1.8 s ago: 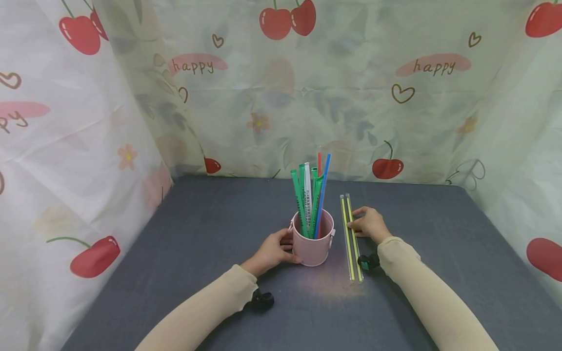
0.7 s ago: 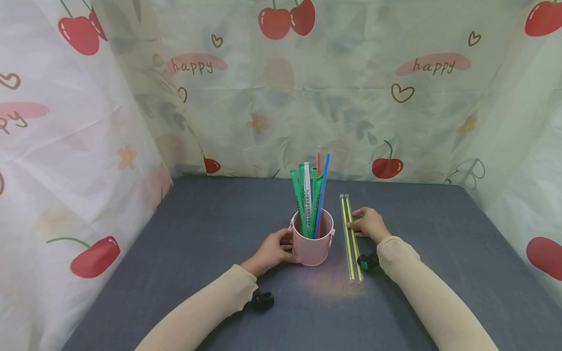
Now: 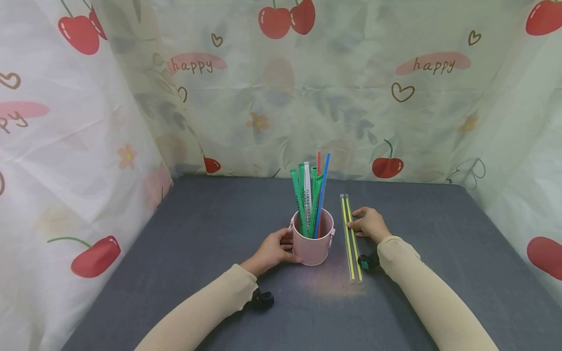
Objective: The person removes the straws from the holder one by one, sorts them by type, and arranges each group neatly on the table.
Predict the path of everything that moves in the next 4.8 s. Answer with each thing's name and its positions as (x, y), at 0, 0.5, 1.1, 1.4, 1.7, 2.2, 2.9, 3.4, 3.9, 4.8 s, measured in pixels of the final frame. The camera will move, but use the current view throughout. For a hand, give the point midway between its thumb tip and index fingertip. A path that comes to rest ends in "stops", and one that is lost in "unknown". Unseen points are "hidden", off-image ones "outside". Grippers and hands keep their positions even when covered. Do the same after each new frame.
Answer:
right hand: (348, 218) (348, 218) (348, 218) (348, 218) (348, 218) (348, 216) (346, 202) (340, 191) (329, 191) (320, 198)

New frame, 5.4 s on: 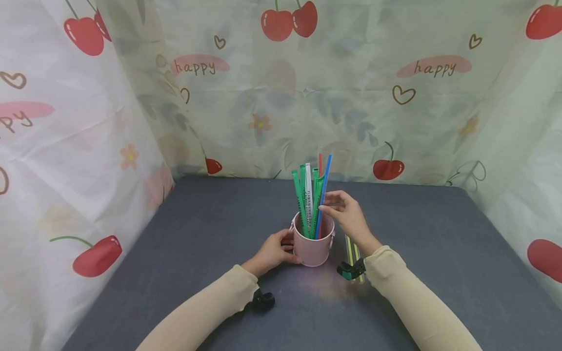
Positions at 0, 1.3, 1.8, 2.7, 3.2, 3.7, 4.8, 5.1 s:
blue wrapped straw: (323, 201) (322, 201) (323, 201) (327, 199) (330, 196) (334, 190) (348, 181) (354, 179)
right hand: (321, 200) (320, 202) (321, 202) (324, 201) (327, 197) (330, 192) (345, 180) (351, 177)

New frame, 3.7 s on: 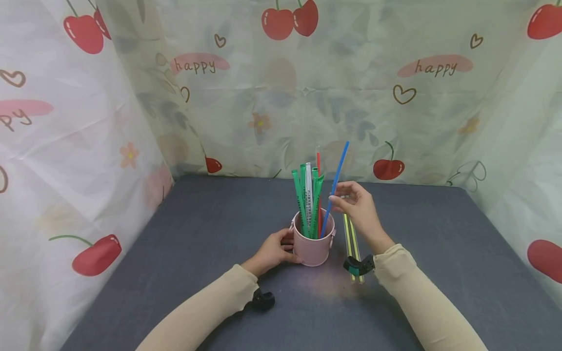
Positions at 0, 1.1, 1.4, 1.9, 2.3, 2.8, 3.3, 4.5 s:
blue wrapped straw: (334, 190) (349, 181) (354, 178) (361, 176) (369, 171) (379, 169) (379, 173) (372, 186)
right hand: (331, 192) (345, 180) (351, 177) (358, 173) (365, 170) (374, 166) (375, 170) (367, 182)

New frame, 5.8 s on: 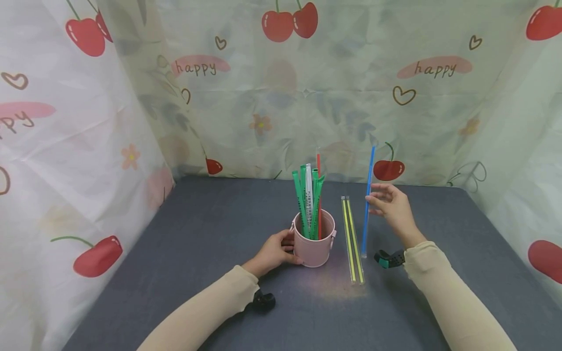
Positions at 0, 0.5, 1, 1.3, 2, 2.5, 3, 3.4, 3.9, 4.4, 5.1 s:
blue wrapped straw: (368, 201) (367, 207) (364, 216) (364, 221) (362, 228) (361, 232) stops
right hand: (365, 190) (364, 196) (361, 205) (360, 210) (358, 218) (358, 223) (357, 225) stops

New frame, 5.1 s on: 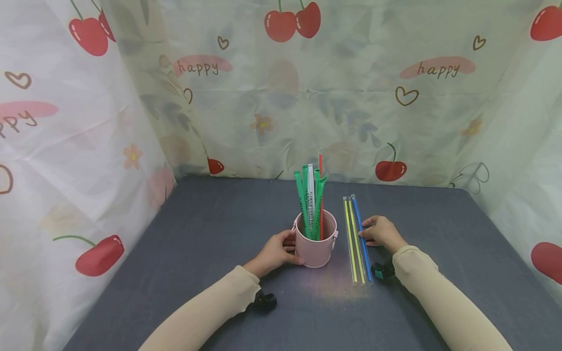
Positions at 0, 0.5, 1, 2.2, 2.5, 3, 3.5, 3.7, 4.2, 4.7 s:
right hand: (358, 229) (358, 228) (358, 228) (358, 228) (358, 227) (359, 223) (352, 216) (348, 212) (343, 206) (337, 200)

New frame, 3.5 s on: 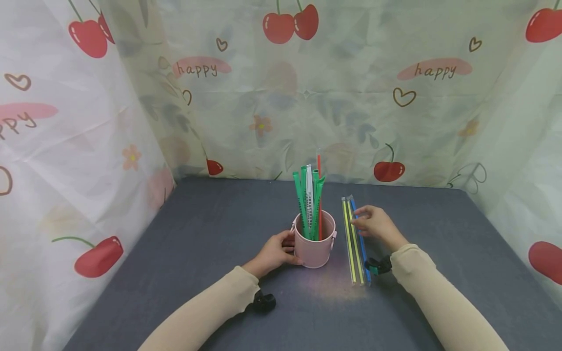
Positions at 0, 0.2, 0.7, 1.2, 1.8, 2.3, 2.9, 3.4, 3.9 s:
right hand: (350, 216) (347, 213) (341, 206) (336, 201) (328, 197) (322, 196) (319, 199) stops

